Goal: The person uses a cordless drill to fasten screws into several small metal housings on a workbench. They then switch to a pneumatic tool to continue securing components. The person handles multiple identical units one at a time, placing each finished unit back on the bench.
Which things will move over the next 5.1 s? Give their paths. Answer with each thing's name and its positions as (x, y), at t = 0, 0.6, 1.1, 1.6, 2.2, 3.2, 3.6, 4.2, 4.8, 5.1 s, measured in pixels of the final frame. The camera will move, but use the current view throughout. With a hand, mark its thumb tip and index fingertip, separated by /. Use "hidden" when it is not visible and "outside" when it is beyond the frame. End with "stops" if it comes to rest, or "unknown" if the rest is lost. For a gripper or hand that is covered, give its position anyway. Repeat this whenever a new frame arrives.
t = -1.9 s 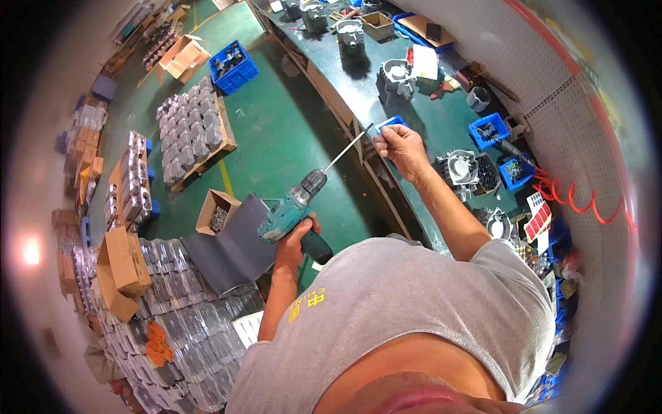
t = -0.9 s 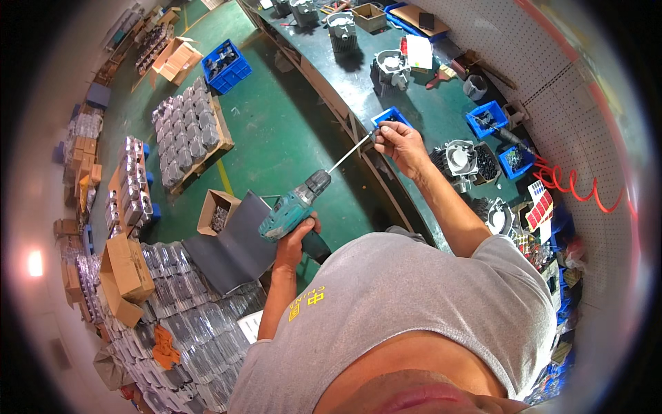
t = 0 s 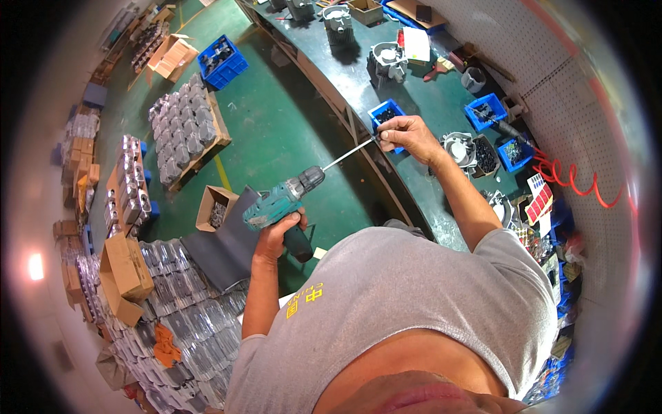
teal cordless drill: (278, 204) (281, 209) (286, 210) (285, 224) (312, 238) (424, 305) (461, 349) (485, 389) (495, 397) (497, 392)
small black screw: (378, 138) (378, 143) (383, 147) (375, 167) (400, 177) (509, 287) (518, 363) (525, 387) (522, 393) (526, 385)
left hand: (298, 215)/(300, 210) (301, 221)/(301, 220) (306, 223)/(308, 224) (303, 238)/(304, 239) (332, 251)/(337, 245) (428, 319)/(431, 310) (456, 363)/(459, 354) (480, 397)/(483, 390) (489, 405)/(492, 400) (491, 400)/(494, 395)
right hand: (384, 135)/(380, 130) (386, 139)/(384, 138) (389, 143)/(385, 141) (378, 165)/(374, 161) (417, 167)/(407, 163) (520, 288)/(516, 281) (522, 365)/(523, 358) (530, 388)/(530, 384) (526, 394)/(526, 391) (529, 387)/(529, 383)

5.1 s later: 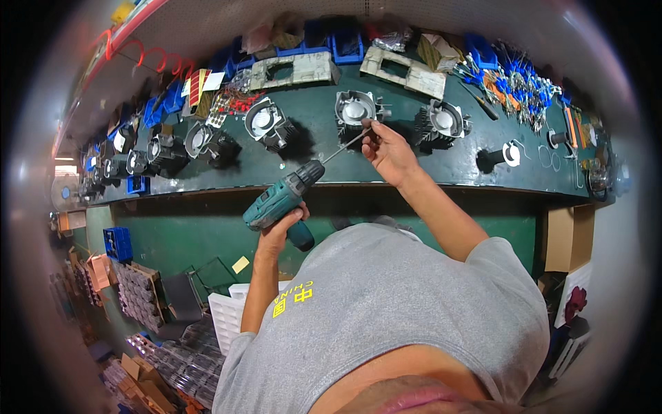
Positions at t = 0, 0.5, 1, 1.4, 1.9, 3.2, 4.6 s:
teal cordless drill: (277, 201) (265, 187) (252, 128) (281, 93) (289, 91) (301, 71) (304, 81)
finned metal housing: (356, 111) (356, 111) (341, 136) (340, 137) (343, 137) (337, 138) (335, 125)
small black screw: (367, 130) (353, 117) hidden hidden hidden hidden hidden
left hand: (301, 213)/(300, 204) (287, 198)/(287, 188) (276, 144)/(272, 138) (297, 113)/(293, 98) (298, 111)/(296, 98) (309, 90)/(310, 82) (306, 103)/(307, 91)
right hand: (376, 124)/(365, 124) (363, 111)/(351, 113) (350, 108)/(341, 105) (349, 108)/(337, 108) (350, 113)/(336, 112) (367, 112)/(364, 94) (365, 109)/(362, 95)

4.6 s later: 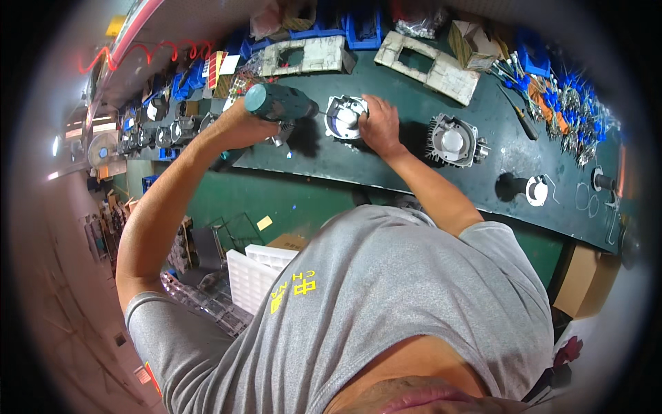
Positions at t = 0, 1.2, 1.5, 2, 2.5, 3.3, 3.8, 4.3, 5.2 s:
teal cordless drill: (275, 102) (308, 255) (319, 265) (300, 267) (278, 263) (249, 258) (240, 255) (237, 255) (233, 254)
finned metal housing: (346, 118) (266, 124) stops
left hand: (275, 129)/(281, 111) (314, 265)/(308, 263) (327, 277)/(322, 273) (307, 268)/(308, 267) (286, 268)/(288, 269) (249, 255)/(252, 256) (242, 253)/(244, 254) (240, 242)/(243, 245) (236, 242)/(239, 245)
right hand: (366, 114)/(364, 97) (368, 126)/(372, 102) (345, 149)/(339, 132) (273, 179)/(266, 175) (226, 178)/(225, 176) (174, 151)/(174, 147) (181, 109)/(181, 105) (201, 104)/(200, 100) (201, 103)/(201, 104)

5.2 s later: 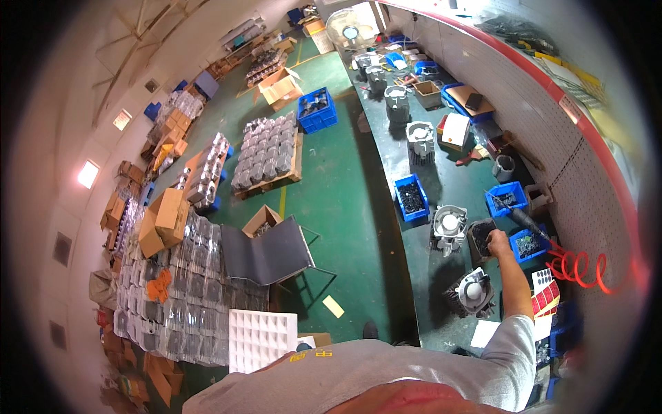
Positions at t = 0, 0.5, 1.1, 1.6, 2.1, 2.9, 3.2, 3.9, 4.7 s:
teal cordless drill: (303, 348) (318, 340) (337, 329) (384, 406) outside outside outside outside hidden
bunch of small black screws: hidden (524, 219) (448, 403) outside outside hidden hidden hidden hidden
left hand: (320, 353)/(316, 350) (324, 339)/(320, 334) (328, 336)/(333, 328) (367, 412)/(377, 411) outside outside outside outside unknown
right hand: (491, 242)/(488, 241) (534, 217)/(527, 220) (451, 405)/(447, 401) outside outside unknown

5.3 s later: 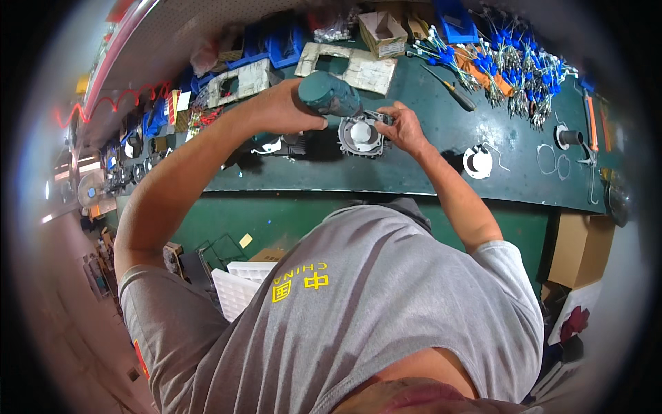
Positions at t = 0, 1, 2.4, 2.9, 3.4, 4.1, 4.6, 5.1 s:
teal cordless drill: (329, 94) (268, 181) (274, 195) (278, 198) (272, 170) (304, 158) (306, 160) (316, 163)
bunch of small black screws: hidden (411, 164) (387, 140) (383, 135) hidden hidden hidden hidden
left hand: (328, 126)/(324, 106) (283, 197)/(284, 188) (293, 211)/(293, 198) (299, 213)/(296, 196) (286, 189)/(284, 174) (302, 180)/(292, 155) (305, 179)/(298, 156) (313, 182)/(304, 164)
right hand: (378, 126)/(380, 112) (415, 160)/(410, 157) (389, 127)/(386, 134) (381, 123)/(383, 133) (376, 115)/(384, 108) (373, 119)/(375, 113) stops

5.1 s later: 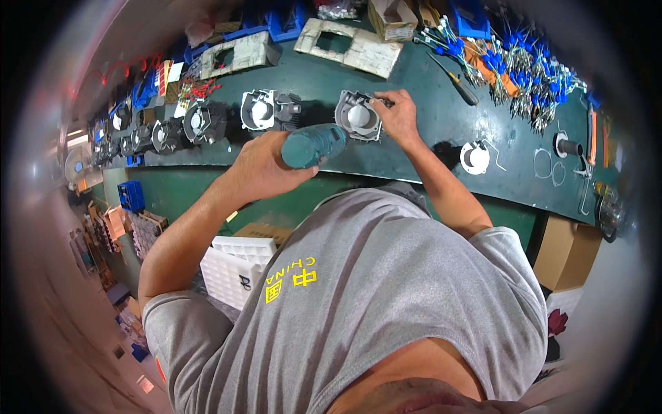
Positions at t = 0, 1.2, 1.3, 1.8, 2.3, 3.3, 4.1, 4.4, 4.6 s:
teal cordless drill: (311, 146) (276, 156) (275, 156) (261, 160) (272, 157) (291, 99) (295, 103) stops
left hand: (306, 167)/(298, 147) (301, 172)/(301, 161) (300, 172)/(300, 161) (285, 177)/(285, 163) (287, 172)/(284, 161) (290, 123)/(286, 106) (293, 130)/(299, 110) (297, 130)/(300, 111) (299, 130)/(300, 112)
right hand: (374, 104)/(377, 97) (399, 95)/(391, 98) (398, 96)/(392, 100) (386, 96)/(384, 106) (382, 102)/(387, 92) (374, 108)/(371, 97) stops

